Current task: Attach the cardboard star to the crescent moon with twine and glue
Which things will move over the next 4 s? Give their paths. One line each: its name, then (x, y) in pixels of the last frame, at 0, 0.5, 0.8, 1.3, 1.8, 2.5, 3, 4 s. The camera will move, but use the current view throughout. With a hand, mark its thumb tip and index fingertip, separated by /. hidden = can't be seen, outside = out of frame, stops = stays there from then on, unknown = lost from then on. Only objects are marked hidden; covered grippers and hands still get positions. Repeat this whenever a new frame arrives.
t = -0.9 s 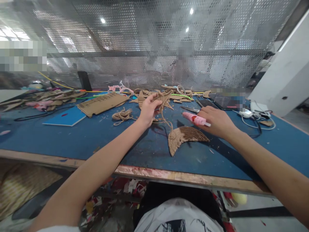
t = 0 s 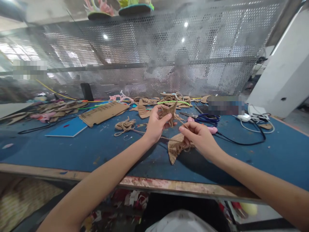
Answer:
cardboard star: (168, 113) (169, 114) (170, 115) (172, 117) (173, 118) (176, 117) (178, 120) (176, 120)
length of jute twine: (179, 120) (180, 121) (181, 122) (181, 124) (183, 126) (184, 120) stops
left hand: (175, 114)/(166, 109) (179, 119)/(170, 112) (180, 119)/(171, 112) (181, 121)/(172, 114) (182, 124)/(174, 116) (172, 113)/(178, 114) (175, 115)/(173, 114) (155, 102)/(169, 109)
right hand: (178, 128)/(182, 133) (184, 124)/(188, 131) (184, 129)/(185, 121) (187, 129)/(183, 129) (189, 130)/(184, 132) (190, 124)/(188, 122) (192, 122)/(192, 120) (191, 122)/(190, 120)

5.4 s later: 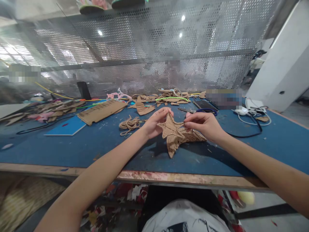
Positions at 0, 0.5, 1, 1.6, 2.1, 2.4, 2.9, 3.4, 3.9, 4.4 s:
cardboard star: (171, 128) (173, 129) (173, 131) (176, 147) (121, 92) (151, 105) (165, 120) (167, 124) (166, 124) (164, 124)
pink hot glue gun: hidden hidden hidden hidden (191, 121) (191, 119) (189, 123) (188, 126) stops
length of jute twine: (179, 122) (179, 121) (179, 123) (180, 134) (127, 122) (136, 130) (164, 113) (166, 117) stops
left hand: (171, 110)/(170, 114) (174, 119)/(182, 120) (170, 108)/(181, 123) (181, 134)/(181, 131) (119, 96)/(119, 95) (147, 99)/(145, 98) (162, 109)/(164, 107) (166, 112)/(168, 111) stops
right hand: (184, 125)/(185, 123) (185, 122)/(185, 119) (185, 123)/(186, 122) (184, 126)/(179, 127) (197, 123)/(193, 117) (197, 122)/(196, 118) (186, 129)/(190, 127) (188, 128)/(190, 129) (187, 130)/(192, 130) (187, 129)/(194, 132)

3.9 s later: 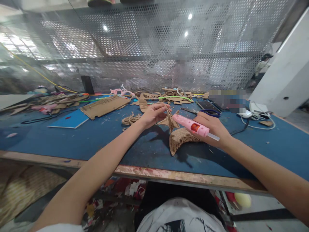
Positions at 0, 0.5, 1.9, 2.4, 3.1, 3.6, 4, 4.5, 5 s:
cardboard star: (168, 122) (167, 122) (197, 106) (195, 106) (185, 113) (176, 109) (177, 110) (175, 109) (177, 110)
pink hot glue gun: (191, 126) (191, 125) (193, 120) stops
length of jute twine: (168, 115) (168, 114) (170, 115) (165, 119) (165, 117) (162, 115) (163, 116) (162, 117) (161, 120)
left hand: (167, 108)/(170, 107) (168, 108)/(170, 109) (185, 120)/(184, 117) (183, 120)/(182, 118) (186, 119)/(178, 102) (182, 113)/(172, 112) (183, 114)/(174, 115) (182, 112)/(176, 113) (185, 115)/(180, 113)
right hand: (190, 129)/(194, 130) (190, 128)/(196, 131) (192, 111)/(192, 113) (193, 113)/(194, 118) (188, 121)/(188, 120) (203, 105)/(205, 114) (213, 101)/(213, 123) (188, 120)/(185, 117) (187, 120)/(189, 118)

